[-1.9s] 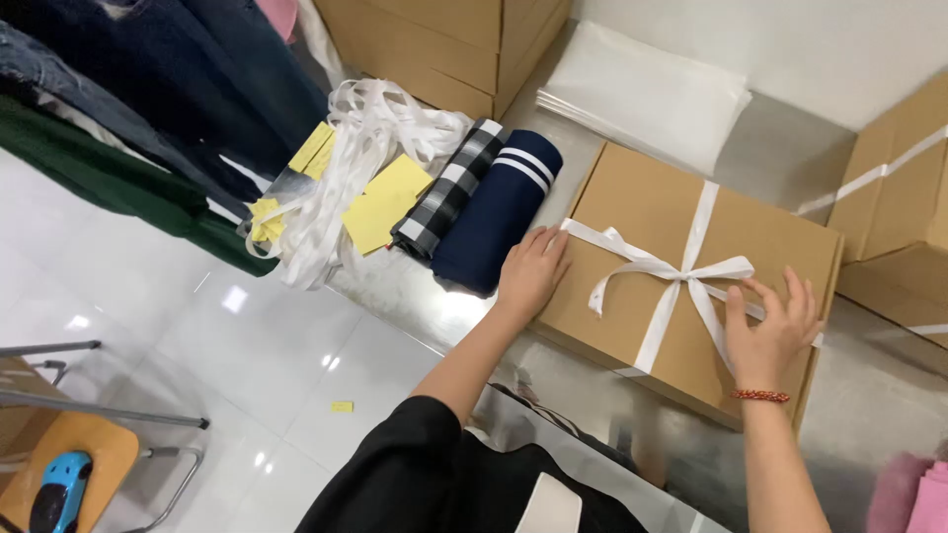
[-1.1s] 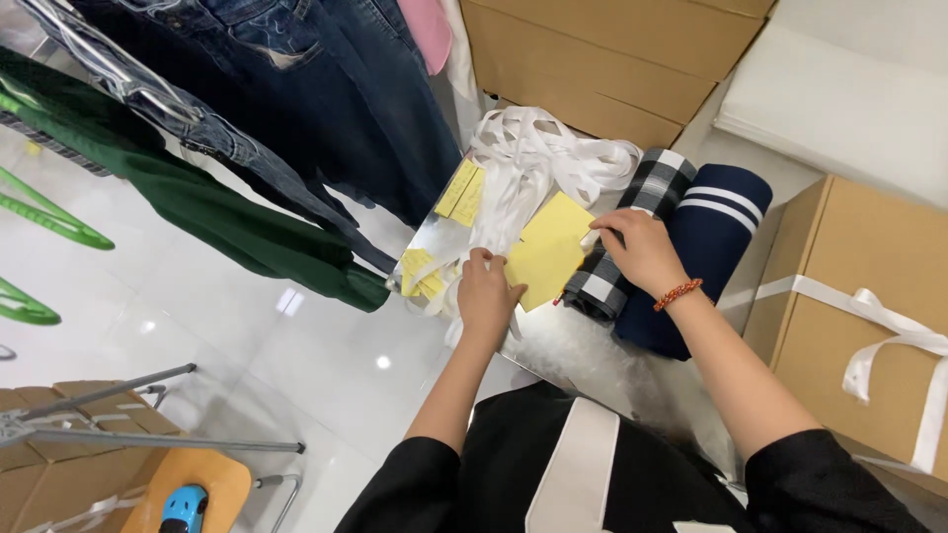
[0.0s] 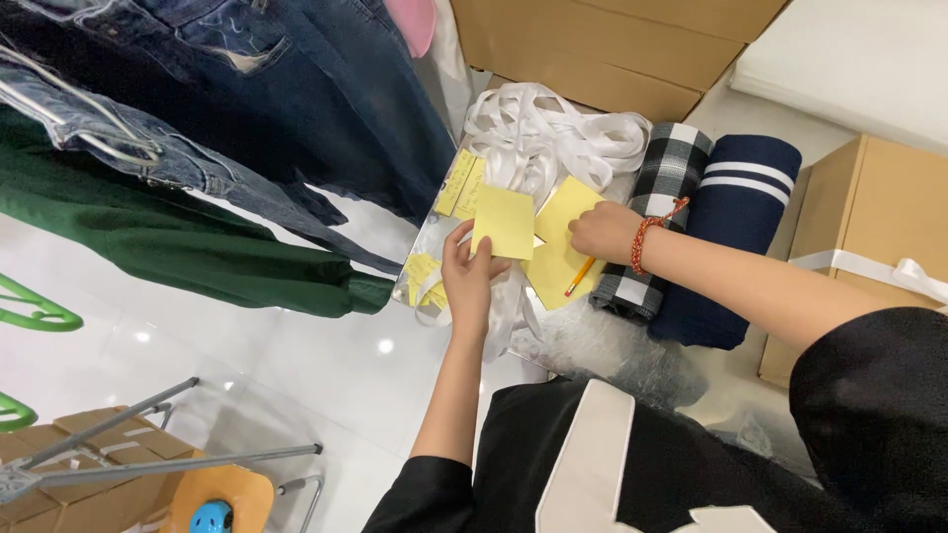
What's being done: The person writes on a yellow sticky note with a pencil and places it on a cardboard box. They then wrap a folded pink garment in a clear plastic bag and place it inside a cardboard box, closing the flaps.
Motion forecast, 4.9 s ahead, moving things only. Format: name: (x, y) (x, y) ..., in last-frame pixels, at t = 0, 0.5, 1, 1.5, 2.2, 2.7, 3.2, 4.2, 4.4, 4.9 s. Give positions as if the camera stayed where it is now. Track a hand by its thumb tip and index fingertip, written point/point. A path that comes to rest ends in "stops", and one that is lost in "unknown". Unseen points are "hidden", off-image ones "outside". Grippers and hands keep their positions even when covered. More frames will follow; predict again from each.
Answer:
yellow sticky note: (504, 224) (564, 204) outside outside outside outside outside outside outside outside
yellow pencil with pink eraser: (590, 262) (704, 176) outside outside outside outside outside outside outside outside
left hand: (486, 242)/(473, 222) (522, 223)/(513, 203) outside outside outside outside outside outside outside outside
right hand: (585, 237)/(592, 245) (663, 171)/(653, 176) outside outside outside outside outside outside outside outside

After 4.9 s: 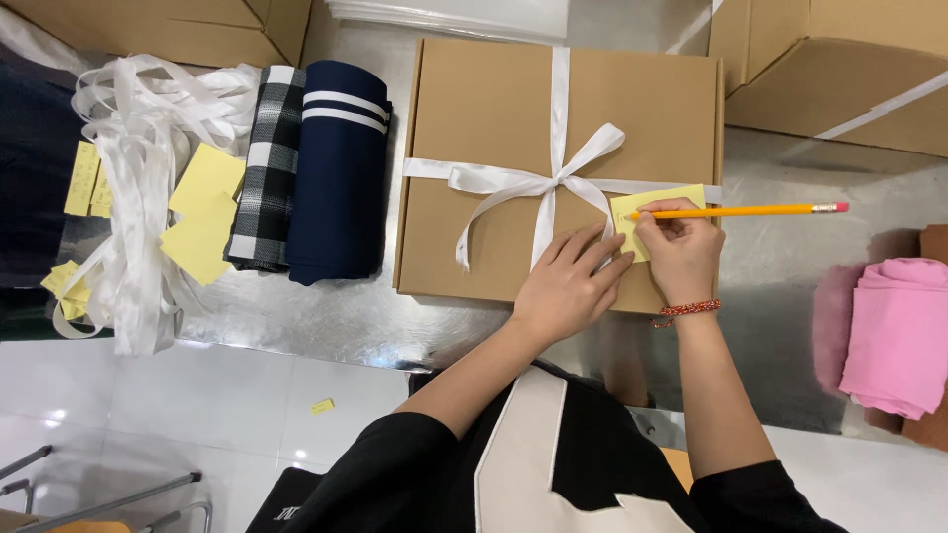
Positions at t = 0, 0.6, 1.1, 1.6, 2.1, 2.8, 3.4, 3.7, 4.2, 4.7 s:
yellow pencil with pink eraser: (736, 212) (746, 210) (760, 218) (755, 215) (756, 216) (763, 217) (773, 211) (777, 209) (751, 230) (740, 229)
right hand: (645, 216)/(644, 210) (651, 218)/(651, 213) (661, 216)/(662, 209) (660, 217)/(659, 211) (661, 220)/(661, 213) (666, 217)/(667, 211) (672, 216)/(674, 209) (678, 213)/(678, 208) (650, 225)/(652, 217) (645, 228)/(645, 221)

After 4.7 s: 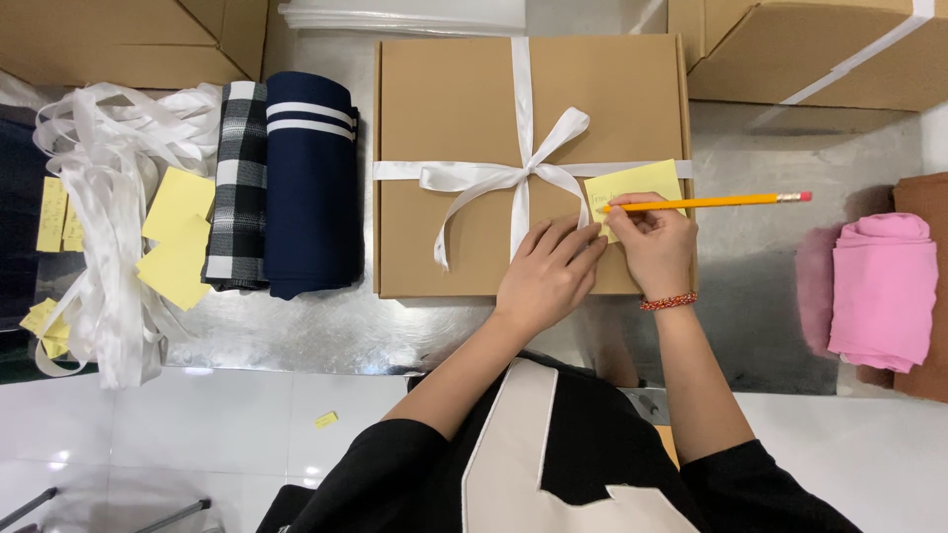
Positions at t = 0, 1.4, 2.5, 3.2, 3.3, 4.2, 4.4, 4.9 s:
yellow pencil with pink eraser: (705, 203) (798, 213) (708, 209) (822, 202) (793, 207) (716, 197) (711, 194) (713, 178)
left hand: (591, 258)/(600, 243) (589, 266)/(603, 246) (592, 262)/(606, 242) (591, 262)/(606, 239) (591, 262)/(606, 240) (597, 259)/(609, 235) (602, 257)/(612, 236) (605, 248)/(619, 230)
right hand: (613, 210)/(613, 204) (692, 192)/(693, 185) (621, 207)/(622, 201) (707, 184)/(709, 178) (683, 189)/(686, 177) (624, 199)/(623, 187) (625, 189)/(625, 173) (627, 194)/(624, 184)

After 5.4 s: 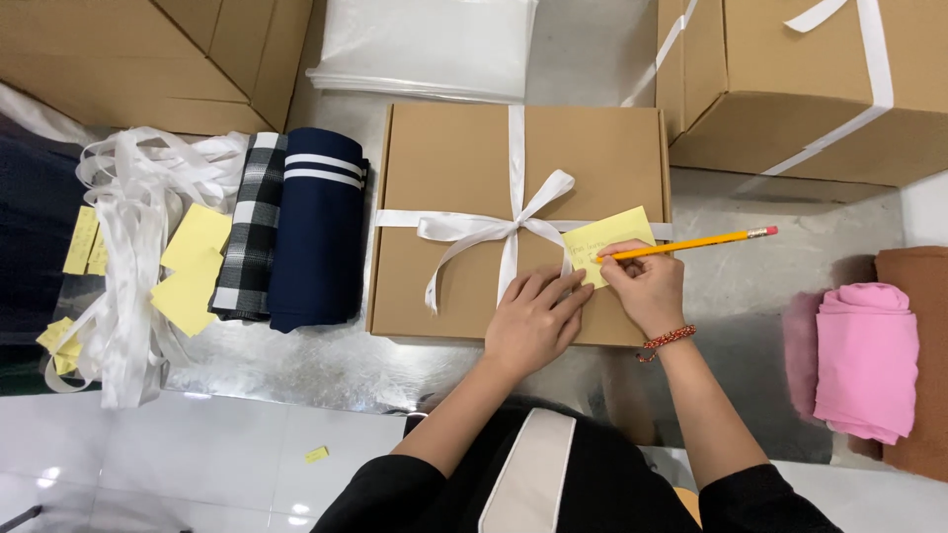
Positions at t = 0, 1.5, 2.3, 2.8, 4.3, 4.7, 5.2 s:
yellow sticky note: (607, 244) (611, 247) (611, 247) (619, 247) (490, 173) (496, 183) (496, 183)
yellow pencil with pink eraser: (686, 244) (707, 242) (727, 241) (749, 255) (742, 261) (676, 265) (563, 200)
left hand: (577, 305)/(589, 291) (576, 307)/(589, 293) (574, 305)/(591, 289) (606, 281)/(588, 218) (464, 176)/(465, 154) (471, 181)/(474, 160) (473, 176)/(477, 158)
right hand: (607, 260)/(601, 253) (623, 251)/(617, 244) (631, 254)/(628, 246) (660, 239)/(657, 235) (651, 238)/(650, 235) (635, 205)/(621, 198) (544, 153)/(534, 144)

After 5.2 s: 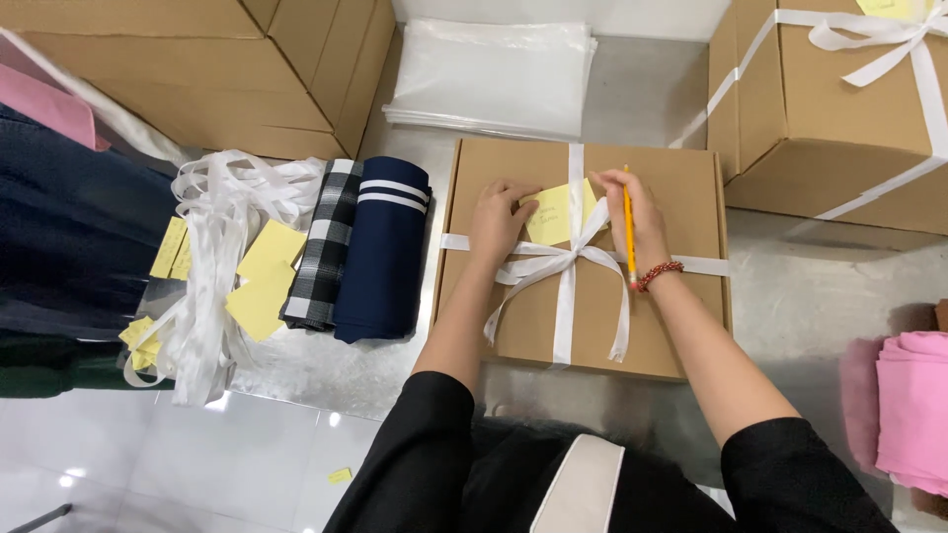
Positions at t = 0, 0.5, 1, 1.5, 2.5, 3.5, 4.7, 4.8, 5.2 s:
cardboard box with white ribbon bow: (581, 253) (581, 253) (581, 253) (581, 253) (581, 253) (581, 253) (569, 252) (569, 245) (639, 155)
yellow sticky note: (557, 212) (552, 217) (551, 213) outside stops
yellow pencil with pink eraser: (630, 230) (599, 240) (596, 240) (582, 252) (236, 270) hidden hidden hidden hidden
left hand: (536, 205)/(541, 188) (533, 208)/(540, 190) (530, 206)/(535, 188) (545, 226)/(548, 236) (249, 290)/(247, 282) (351, 302)/(361, 292) (412, 285)/(412, 269) (398, 274)/(402, 261) (433, 242)/(430, 204)
right hand: (615, 185)/(603, 177) (582, 203)/(576, 192) (585, 204)/(579, 191) (570, 245)/(593, 188) (328, 348)/(311, 308) (504, 282)/(509, 260) (670, 334)/(716, 369) (674, 332)/(717, 356) (813, 280)/(840, 284)

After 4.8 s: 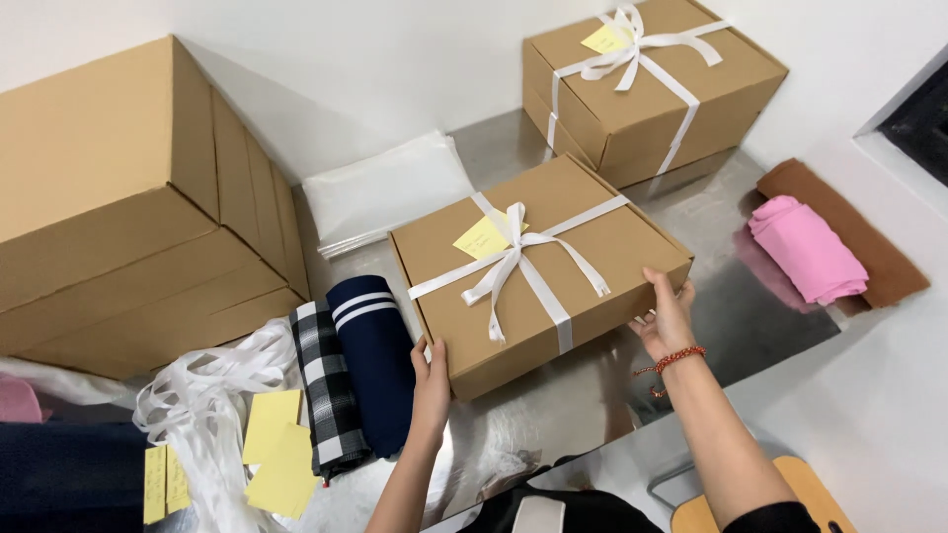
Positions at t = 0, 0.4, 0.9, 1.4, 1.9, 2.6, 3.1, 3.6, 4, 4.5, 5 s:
cardboard box with white ribbon bow: (533, 264) (541, 180) (665, 36) (656, 43) (647, 51) (639, 44) stops
left hand: (438, 336)/(427, 336) (464, 283)/(435, 270) (613, 92)/(568, 86) (638, 51)/(589, 57) (637, 48)/(587, 54) (635, 19)/(614, 58) (496, 135)/(508, 136) (419, 208)/(427, 202) (383, 239)/(387, 237) (392, 235)/(390, 240) (434, 257)/(420, 251)
right hand: (645, 266)/(678, 272) (696, 181)/(709, 179) (840, 7)/(842, 15) outside/(816, 35) outside/(778, 53) (822, 17)/(797, 32) (823, 28)/(800, 25) (674, 82)/(656, 80) (555, 130)/(543, 129) (492, 178)/(500, 155) (477, 197)/(478, 188)

